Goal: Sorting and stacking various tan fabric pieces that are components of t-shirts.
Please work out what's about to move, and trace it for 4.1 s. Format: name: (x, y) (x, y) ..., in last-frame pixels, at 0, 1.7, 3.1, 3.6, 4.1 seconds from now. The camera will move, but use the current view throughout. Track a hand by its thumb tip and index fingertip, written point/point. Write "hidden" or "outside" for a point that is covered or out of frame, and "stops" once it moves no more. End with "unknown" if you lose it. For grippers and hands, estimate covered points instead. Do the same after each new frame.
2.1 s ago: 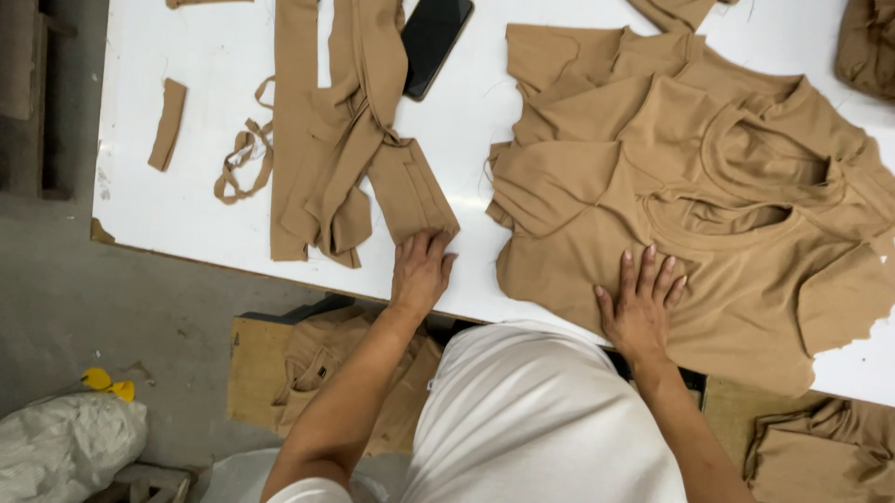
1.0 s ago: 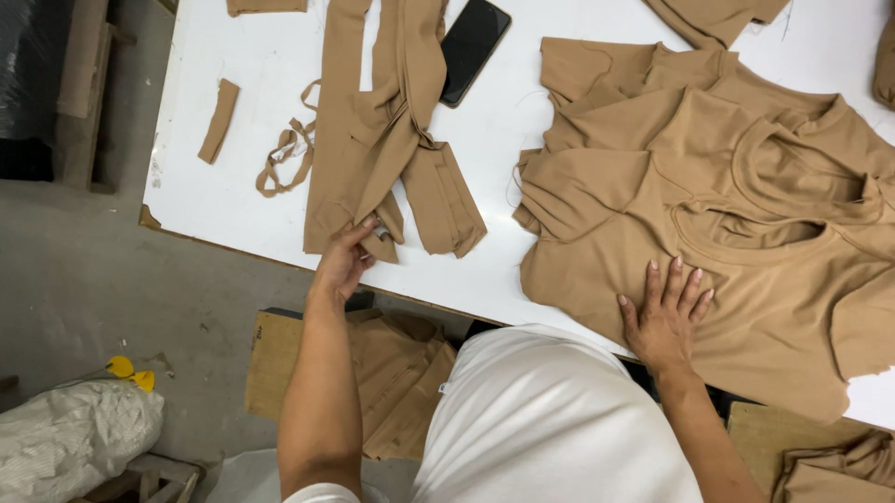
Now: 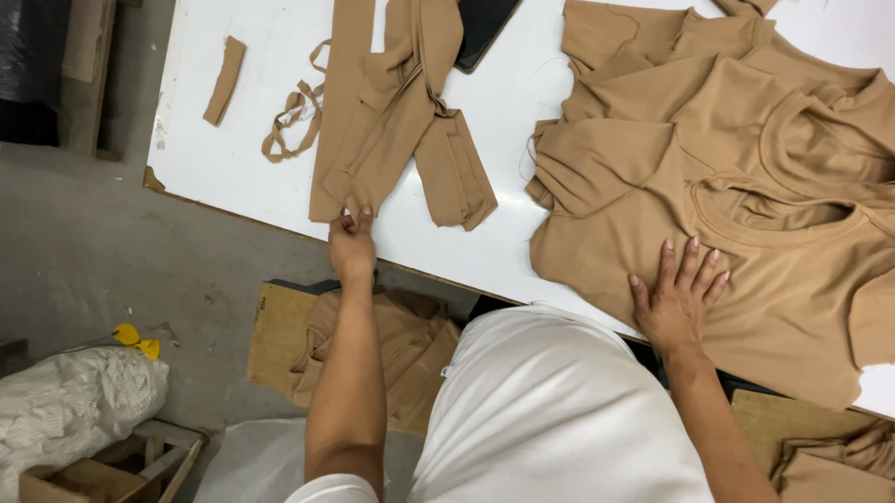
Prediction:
long tan fabric strip: (396, 140) (788, 272) (689, 251) (684, 252) (692, 229)
left hand: (365, 209)/(357, 220) outside (578, 197)/(561, 193) (563, 192)/(546, 182) (298, 159)/(292, 148)
right hand: (632, 280)/(670, 243) (878, 383)/(838, 323) (844, 340)/(857, 347) (823, 281)/(829, 261) (747, 121)/(763, 114)

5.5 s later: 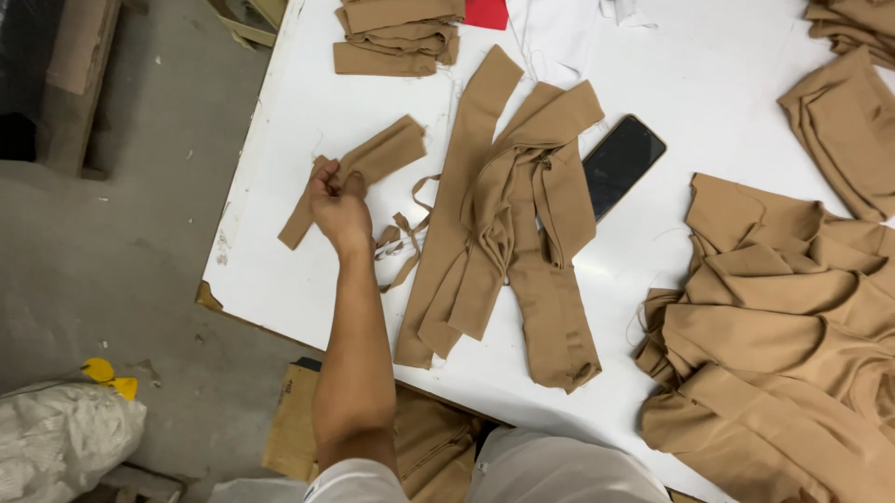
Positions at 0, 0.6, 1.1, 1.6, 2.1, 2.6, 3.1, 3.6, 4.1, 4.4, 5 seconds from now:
short tan fabric strip: (380, 154) outside outside (821, 498) outside outside (816, 459) (827, 468) (849, 481) outside (805, 493)
short tan fabric strip: (378, 142) (777, 489) outside (880, 489) (880, 489) (880, 489) (880, 489) (880, 489) (880, 489) (880, 489) (839, 462)
left hand: (354, 175)/(335, 165) outside outside/(770, 458) (760, 429)/(754, 396) outside/(779, 466) (805, 474)/(831, 493) (782, 441)/(760, 429) (787, 440)/(768, 437) (804, 452)/(784, 447) (784, 479)/(768, 476) (801, 456)/(794, 453)
right hand: (819, 491)/(812, 470) outside/(758, 412) outside outside outside outside (852, 455)/(862, 453) (863, 480)/(880, 489) (892, 497)/outside outside (881, 478)/outside

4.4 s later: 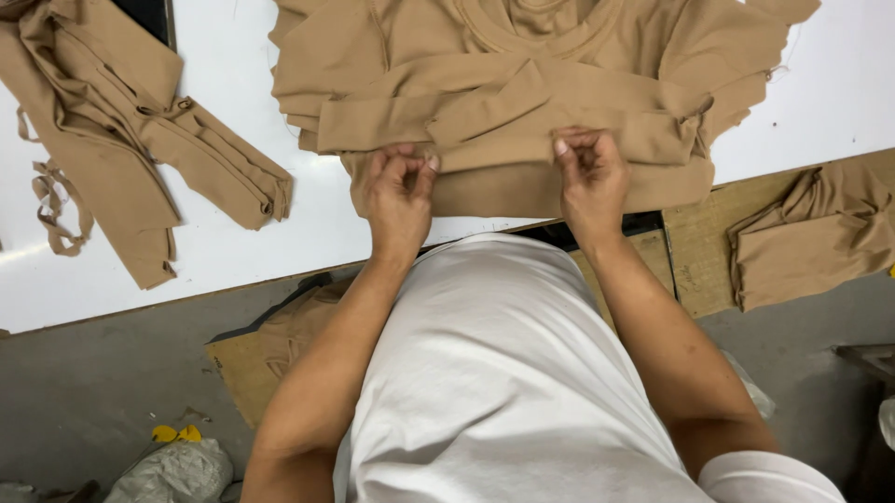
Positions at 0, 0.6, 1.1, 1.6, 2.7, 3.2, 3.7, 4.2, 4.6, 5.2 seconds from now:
short tan fabric strip: (495, 151) (488, 162) (488, 162) (502, 155) outside outside outside outside (492, 76) (508, 94)
tan t-shirt: (524, 63) (524, 63) (524, 63) (524, 63) (524, 63) (524, 63) (524, 63) (524, 63) (524, 63) (517, 91)
left hand: (433, 160)/(423, 168) (432, 126)/(424, 128) (427, 160)/(422, 141) (436, 155)/(435, 150) outside outside outside outside (463, 87)/(471, 36) (345, 135)/(315, 111)
right hand: (561, 138)/(565, 141) (547, 95)/(555, 86) (567, 161)/(565, 143) (569, 137)/(562, 136) (351, 212)/(354, 201) (307, 216)/(322, 199) (279, 217)/(295, 205) (293, 231)/(308, 211) (460, 224)/(474, 213) (677, 172)/(696, 174)

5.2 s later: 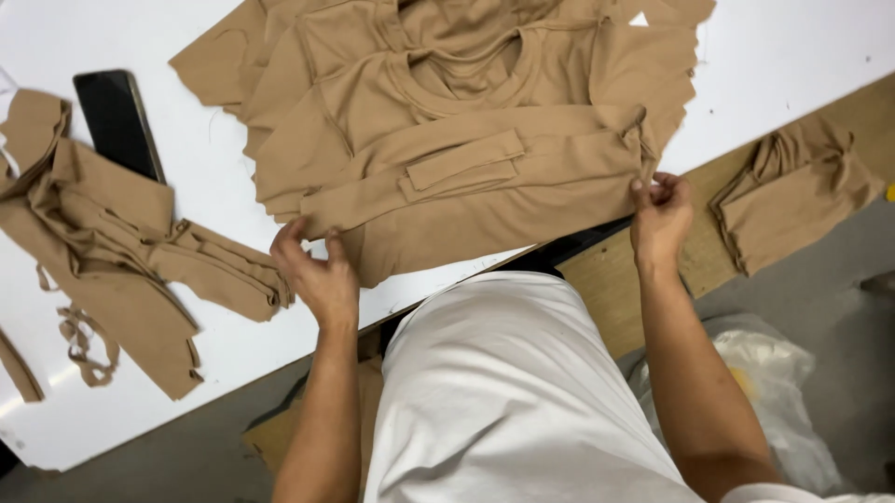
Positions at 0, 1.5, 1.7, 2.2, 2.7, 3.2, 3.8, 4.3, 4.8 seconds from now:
tan t-shirt: (475, 140) (419, 167) (405, 178) (602, 203) (822, 198) stops
tan t-shirt: (454, 25) (454, 25) (454, 25) (454, 25) (454, 25) (508, 111) (491, 129) (499, 149) (475, 102)
left hand: (330, 230)/(299, 218) (324, 263)/(336, 248) (342, 280)/(319, 253) (638, 262)/(619, 200) (818, 240)/(777, 215) (425, 187)/(410, 175) (296, 254)/(293, 255) (353, 248)/(347, 256) (1, 237)/(18, 204)
right hand: (638, 180)/(657, 178) (432, 210)/(480, 166) (449, 227)/(452, 189) (869, 271)/(827, 232) outside (610, 164)/(629, 146) (704, 164)/(708, 162) (651, 189)/(673, 176) unknown

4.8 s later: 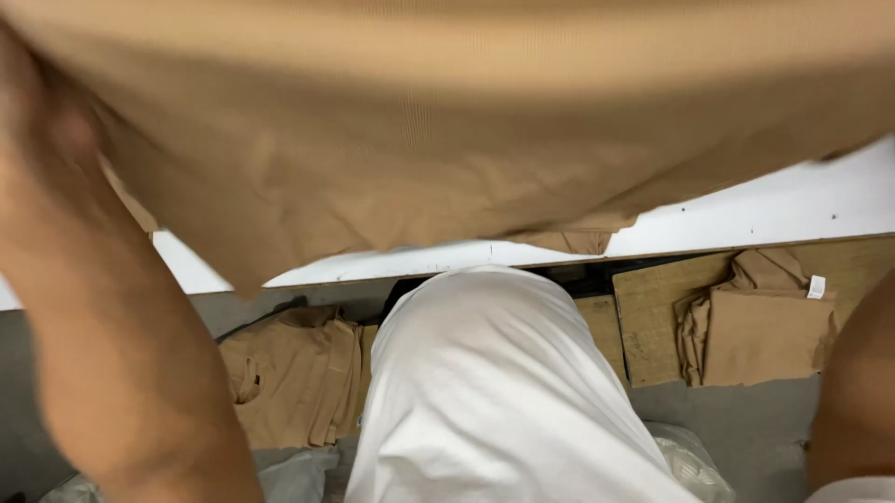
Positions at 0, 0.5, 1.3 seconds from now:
tan t-shirt: (461, 119) (455, 46) (418, 182)
left hand: outside/(28, 30) (10, 97)/(45, 37) (361, 185)/(330, 151)

